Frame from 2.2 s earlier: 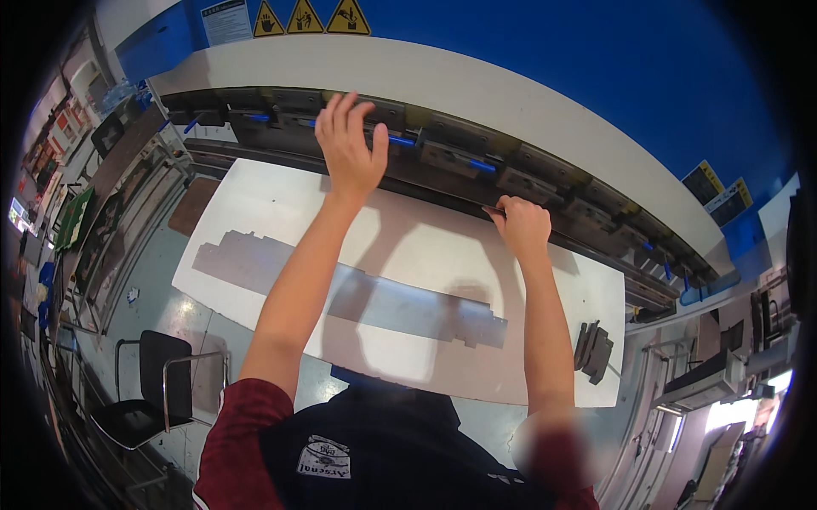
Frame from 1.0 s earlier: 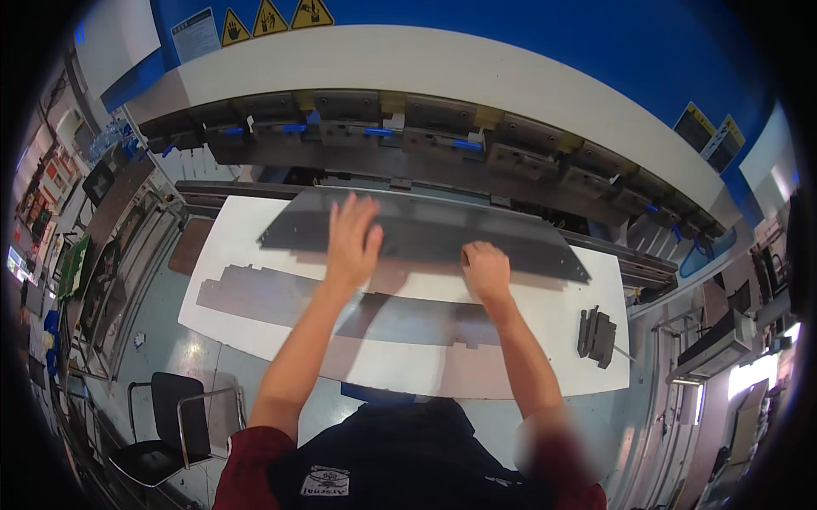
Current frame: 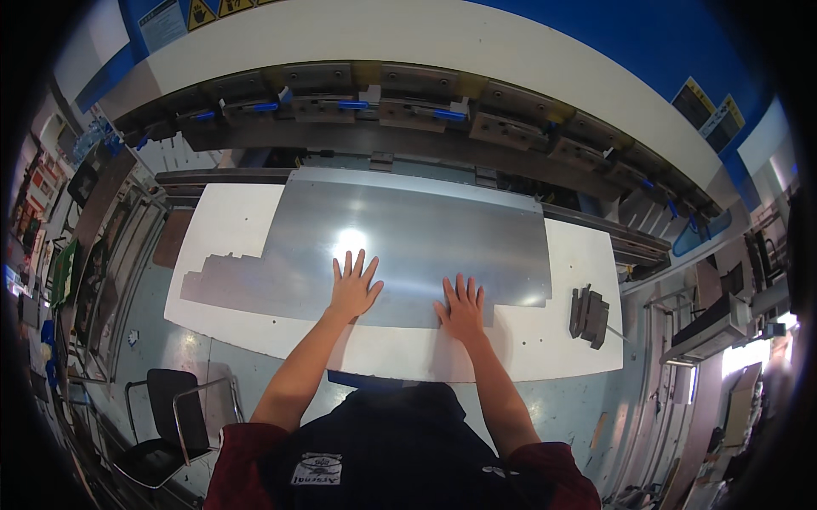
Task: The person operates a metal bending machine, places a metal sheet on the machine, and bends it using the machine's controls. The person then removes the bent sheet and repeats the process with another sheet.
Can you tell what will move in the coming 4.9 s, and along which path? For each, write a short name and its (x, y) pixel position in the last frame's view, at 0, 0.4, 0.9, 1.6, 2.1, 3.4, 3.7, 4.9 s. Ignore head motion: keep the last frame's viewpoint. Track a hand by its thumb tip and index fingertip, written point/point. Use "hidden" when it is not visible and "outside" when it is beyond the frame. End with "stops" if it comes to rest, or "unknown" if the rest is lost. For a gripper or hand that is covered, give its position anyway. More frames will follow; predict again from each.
large rectangular metal sheet: (411, 246) (408, 244) (409, 245) (406, 242) (392, 243) (402, 237) (409, 249) (413, 255)
right hand: (435, 304)/(447, 279) (434, 299)/(446, 275) (442, 297)/(463, 269) (450, 300)/(475, 270) (457, 299)/(479, 267) (451, 301)/(475, 271) (446, 300)/(471, 271) (442, 296)/(469, 267)

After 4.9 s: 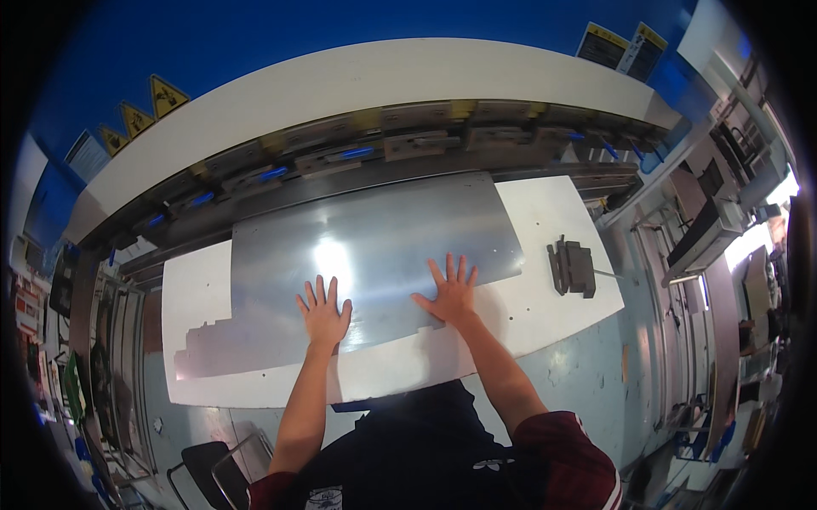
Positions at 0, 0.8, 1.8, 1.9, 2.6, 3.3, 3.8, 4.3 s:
large rectangular metal sheet: (373, 265) (354, 195) (334, 214) (333, 218) (183, 224) (365, 251) stops
left hand: (347, 303)/(333, 279) (329, 216)/(310, 197) (356, 210)/(345, 211) (356, 205)/(342, 206) (206, 307)/(170, 313) (342, 309)/(332, 305) (338, 311)/(330, 307) (350, 311)/(330, 313)
right hand: (415, 296)/(433, 259) (421, 186)/(441, 164) (447, 363)/(449, 353) (448, 354)/(449, 344) (451, 235)/(470, 223) (439, 283)/(442, 273) (459, 287)/(482, 272) (457, 291)/(481, 278)

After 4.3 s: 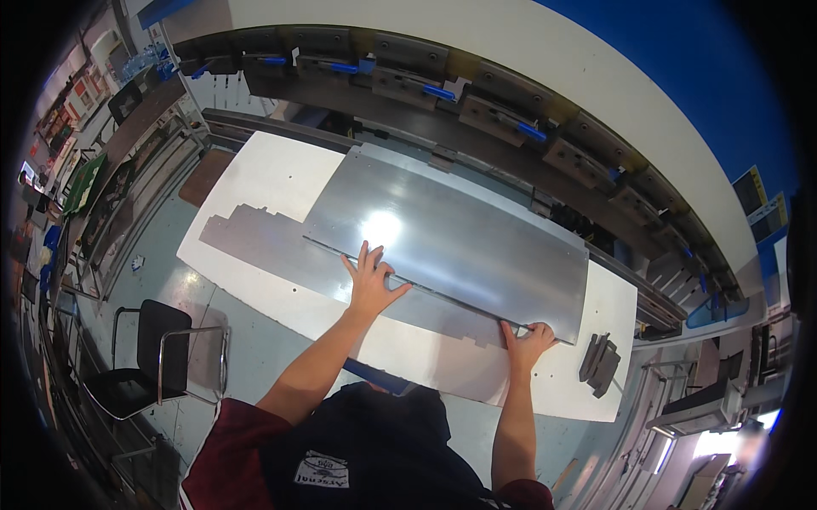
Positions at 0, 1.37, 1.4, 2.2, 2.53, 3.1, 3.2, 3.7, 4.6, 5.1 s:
large rectangular metal sheet: (453, 242) (455, 242) (454, 240) (456, 241) (458, 242) (457, 239) (456, 238) (454, 239) (493, 197) (494, 193)
left hand: (408, 285)/(390, 276) (406, 290)/(387, 280) (406, 291)/(387, 281) (406, 286)/(386, 276) (404, 285)/(385, 276) (404, 285)/(385, 276) (405, 286)/(385, 276) (405, 286)/(386, 276) (444, 168)/(427, 150) (445, 165)/(426, 148)
right hand: (504, 325)/(530, 328) (503, 328)/(523, 330) (503, 329)/(523, 331) (502, 324)/(524, 326) (501, 324)/(523, 326) (503, 324)/(524, 326) (502, 325)/(524, 326) (503, 324)/(524, 327) (578, 233)/(600, 236) (579, 231)/(601, 234)

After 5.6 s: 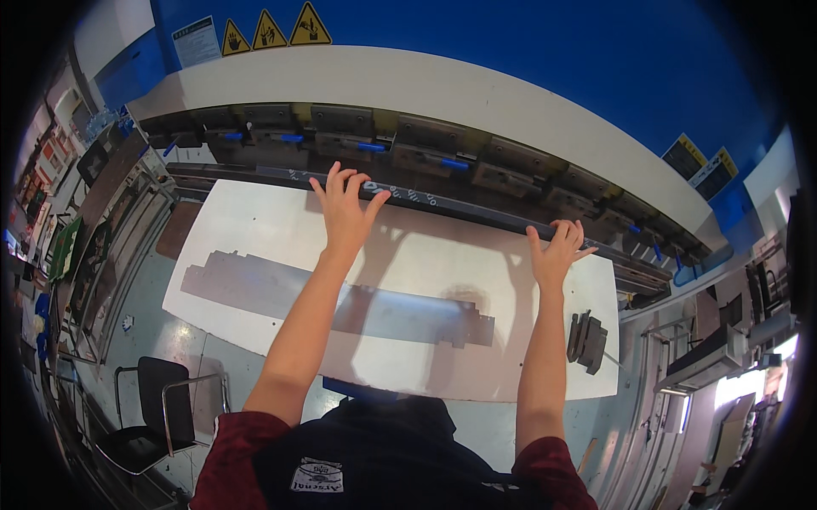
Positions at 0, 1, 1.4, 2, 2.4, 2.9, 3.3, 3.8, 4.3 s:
large rectangular metal sheet: (437, 208) (418, 249) (415, 249) (416, 248) (400, 249) (404, 245) (412, 251) stops
left hand: (385, 195)/(366, 181) (375, 300)/(362, 294) (376, 301)/(362, 294) (376, 302)/(363, 295) (383, 298)/(368, 293) (385, 297)/(369, 292) (381, 302)/(366, 295) stops
right hand: (527, 230)/(552, 227) (480, 323)/(503, 314) (480, 323)/(503, 315) (483, 325)/(505, 317) (484, 316)/(506, 315) (486, 316)/(510, 314) (487, 325)/(507, 317) stops

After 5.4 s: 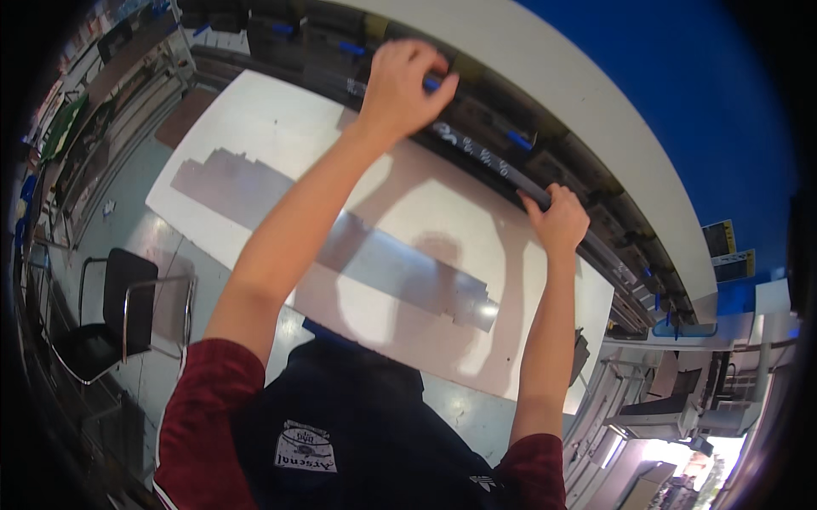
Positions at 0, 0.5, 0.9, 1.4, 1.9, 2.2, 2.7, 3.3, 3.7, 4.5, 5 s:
large rectangular metal sheet: (457, 143) (471, 139) (489, 131) (443, 191) (436, 205) (440, 204) (447, 203) (437, 205) stops
left hand: (449, 78)/(437, 69) (445, 40)/(426, 27) unknown
right hand: (522, 194)/(548, 199) (528, 186)/(560, 194) (537, 181)/(567, 185) (471, 258)/(491, 261) (465, 298)/(488, 301) (475, 298)/(502, 302) (474, 293)/(505, 297) stops

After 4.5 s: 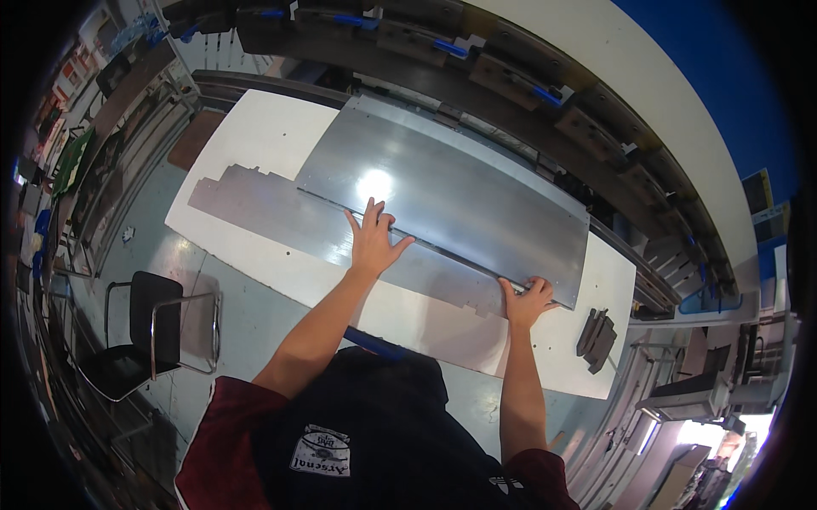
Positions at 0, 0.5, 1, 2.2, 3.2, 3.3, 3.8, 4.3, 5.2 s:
large rectangular metal sheet: (449, 195) (451, 198) (444, 194) (445, 195) (452, 167) (458, 146) (473, 138) (478, 137) (404, 193)
left hand: (411, 238)/(390, 223) (412, 240)/(391, 219) (415, 238)/(395, 223) (418, 240)/(396, 226) (448, 185)/(427, 159) (466, 151)/(443, 123) (477, 135)/(451, 102) (479, 136)/(451, 111) (385, 252)/(374, 226)
right hand: (501, 280)/(531, 281) (501, 282)/(533, 280) (506, 275)/(536, 278) (504, 280)/(543, 277) (553, 245)/(583, 247) (579, 214)/(606, 218) (592, 200)/(617, 202) (579, 208)/(610, 203) (518, 278)/(531, 281)

